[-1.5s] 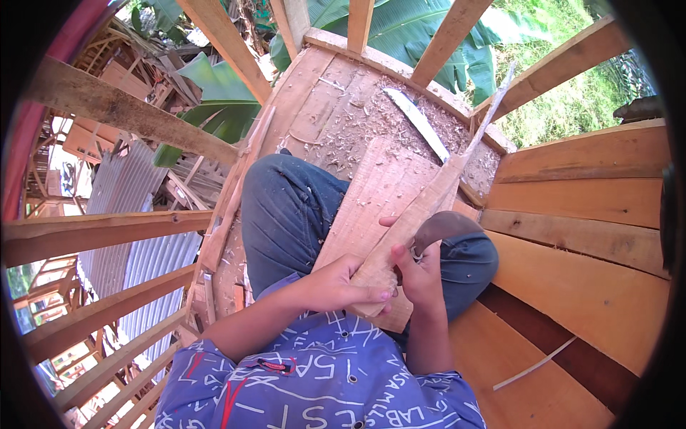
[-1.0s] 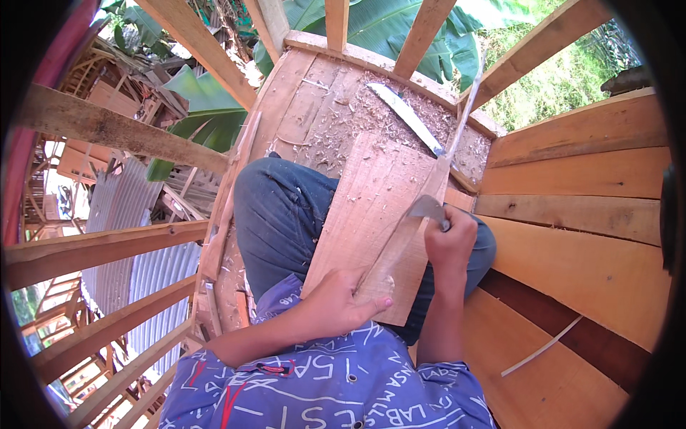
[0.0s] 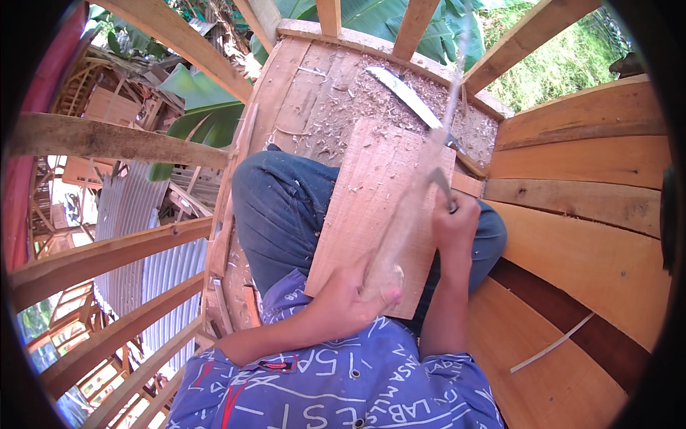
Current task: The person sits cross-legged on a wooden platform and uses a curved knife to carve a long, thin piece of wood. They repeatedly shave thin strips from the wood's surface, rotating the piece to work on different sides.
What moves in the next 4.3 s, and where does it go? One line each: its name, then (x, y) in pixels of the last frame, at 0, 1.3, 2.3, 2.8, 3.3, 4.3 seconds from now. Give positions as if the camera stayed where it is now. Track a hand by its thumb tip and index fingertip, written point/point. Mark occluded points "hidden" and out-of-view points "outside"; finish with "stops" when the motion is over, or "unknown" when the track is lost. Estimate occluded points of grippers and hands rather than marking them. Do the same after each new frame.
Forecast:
long carved wooden stick: (427, 166) (391, 142) (377, 141) (363, 123) (380, 135) (375, 137)
curved carving knife: (442, 183) (399, 224) (396, 203) (349, 222) (354, 231) (375, 202)
left hand: (401, 299)/(399, 273) (385, 295)/(387, 262) (370, 284)/(370, 261) (315, 272)/(339, 234) (322, 287)/(346, 251) (311, 286)/(341, 251)
right hand: (449, 189)/(451, 203) (418, 204)/(427, 221) (411, 198)/(419, 209) (401, 254)/(385, 230) (406, 259)/(392, 237) (413, 254)/(400, 235)

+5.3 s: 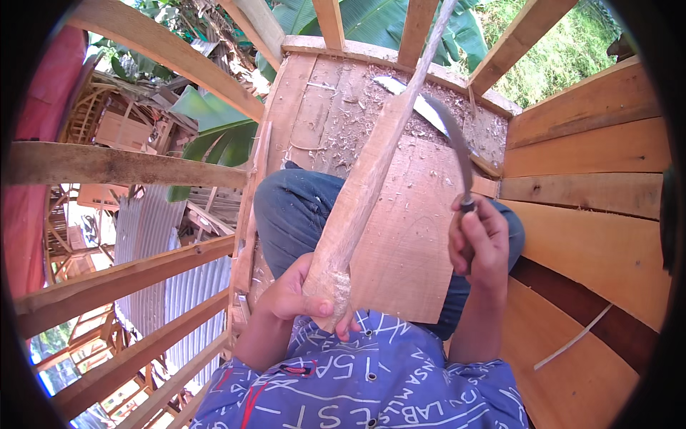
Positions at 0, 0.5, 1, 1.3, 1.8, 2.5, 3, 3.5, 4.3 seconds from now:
long carved wooden stick: (377, 150) (379, 145) (389, 126) (459, 162) (424, 149) (459, 185) (442, 177) (444, 181) (440, 191)
curved carving knife: (463, 161) (438, 198) (413, 214) (463, 177) (454, 208) (464, 208) (437, 223) (449, 204) (435, 226)
left hand: (325, 311)/(355, 278) (344, 300)/(362, 262) (370, 271)/(370, 232) (392, 284)/(390, 246) (401, 265)/(400, 250) (396, 292)/(391, 278) (388, 293)/(379, 277) (363, 281)/(352, 255) (354, 288)/(345, 264)
right hand: (456, 226)/(443, 216) (437, 255)/(438, 237) (407, 260)/(413, 241) (406, 235)/(410, 202) (421, 246)/(415, 236) (443, 225)/(475, 232) (434, 231)/(463, 237) (442, 223)/(472, 232) (433, 228)/(462, 238)

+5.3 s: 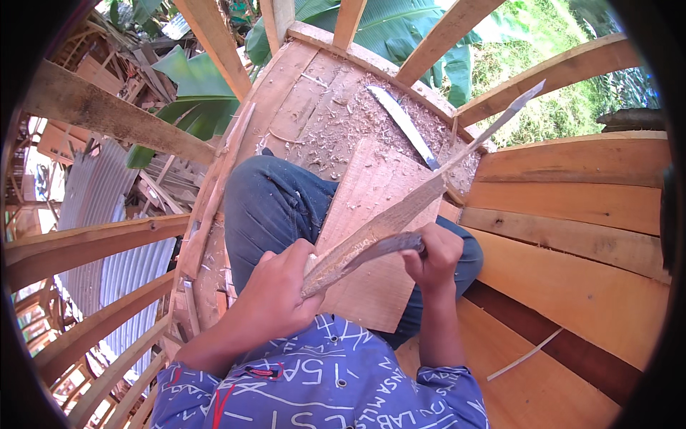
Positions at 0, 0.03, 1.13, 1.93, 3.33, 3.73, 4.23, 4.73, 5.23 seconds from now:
long carved wooden stick: (416, 201) (413, 200) (415, 214) (425, 235) (398, 244) (418, 246) (406, 212) (409, 242) (397, 186)
curved carving knife: (391, 245) (424, 215) (474, 220) (444, 226) (426, 229) (470, 207) (363, 274) (438, 208) (406, 238)
left hand: (322, 287)/(316, 259) (320, 287)/(315, 260) (321, 293)/(318, 269) (312, 305)/(313, 280) (340, 341)/(337, 327) (339, 351)/(335, 334) (345, 335)/(346, 320) (361, 341)/(357, 330) (364, 297)/(374, 296)
right hand: (419, 226)/(435, 238) (431, 222)/(441, 235) (466, 223)/(457, 245) (439, 237)/(448, 255) (418, 243)/(432, 258) (462, 221)/(460, 242) (371, 289)/(401, 290) (435, 228)/(436, 248) (384, 266)/(377, 265)

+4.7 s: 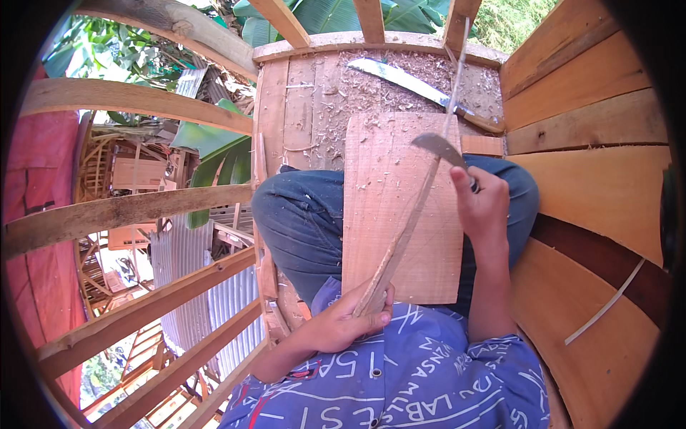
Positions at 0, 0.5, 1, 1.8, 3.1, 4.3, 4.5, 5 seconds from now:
long carved wooden stick: (420, 202) (363, 159) (395, 170) (358, 164) (328, 155) (396, 228) (393, 209) (405, 174)
curved carving knife: (446, 151) (414, 200) (431, 176) (373, 266) (440, 198) (485, 178) (500, 169) (395, 212)
left hand: (388, 316)/(391, 305) (360, 277)/(384, 270) (375, 306)/(406, 268) (369, 297)/(376, 244) (385, 246)/(372, 194) (331, 260)/(316, 277) (328, 254)/(318, 273) (352, 252)/(348, 271)
right hand: (446, 176)/(468, 194) (394, 237)/(397, 235) (385, 224)/(383, 219) (392, 249)/(404, 253) (396, 235)/(391, 234) (468, 205)/(467, 184) (469, 187)/(475, 175) (405, 220)/(439, 221)

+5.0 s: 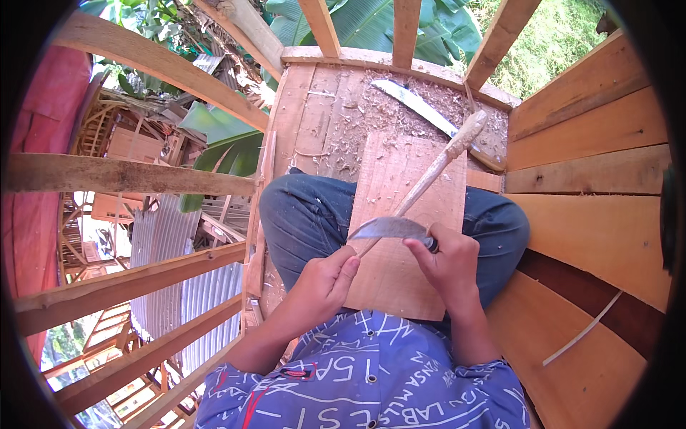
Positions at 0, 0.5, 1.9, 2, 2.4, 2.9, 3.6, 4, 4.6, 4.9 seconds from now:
long carved wooden stick: (416, 193) (420, 198) (398, 185) (372, 173) (360, 134) (424, 135) (396, 166) (411, 184) (400, 175) (402, 182)
curved carving knife: (399, 227) (470, 202) (475, 334) (484, 302) (467, 193) (419, 170) (427, 184) (522, 139) (401, 217) (408, 214)
left hand: (356, 259)/(348, 277) (353, 267)/(347, 289) (405, 199)/(426, 186) (384, 192)/(406, 175) (368, 219)/(385, 220) (370, 273)/(385, 264) (345, 286)/(365, 269) (345, 302)/(360, 282) (352, 290)/(342, 274) (357, 297)/(349, 275)
right hand: (409, 235)/(438, 242) (445, 226)/(452, 203) (444, 245)/(448, 225) (451, 239)/(454, 224) (463, 219)/(451, 216) (433, 185)/(467, 186) (442, 196)/(470, 205) (505, 160)/(518, 189) (404, 232)/(450, 235) (410, 228)/(458, 228)

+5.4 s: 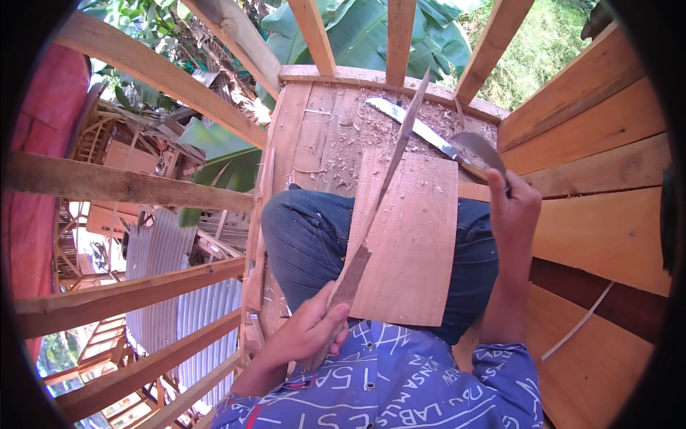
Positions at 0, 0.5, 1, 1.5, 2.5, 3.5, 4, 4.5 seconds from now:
long carved wooden stick: (375, 211) (379, 204) (422, 244) (387, 206) (375, 211) (380, 216) (388, 217) (373, 212)
curved carving knife: (486, 152) (391, 229) (478, 148) (398, 229) (389, 234) (391, 241) (407, 228) (408, 226)
left hand: (351, 309)/(357, 294) (353, 302)/(356, 287) (366, 327)/(368, 313) (343, 308)/(358, 296) (339, 316)/(349, 299) (331, 330)/(350, 322) (335, 334)/(357, 326) (332, 317)/(345, 306)
right hand: (477, 175)/(499, 198) (396, 243)/(438, 241) (482, 174)/(496, 195) (402, 243)/(439, 247) (402, 246)/(439, 248) (396, 252)/(439, 250) (408, 238)/(454, 234) (420, 231)/(449, 240)

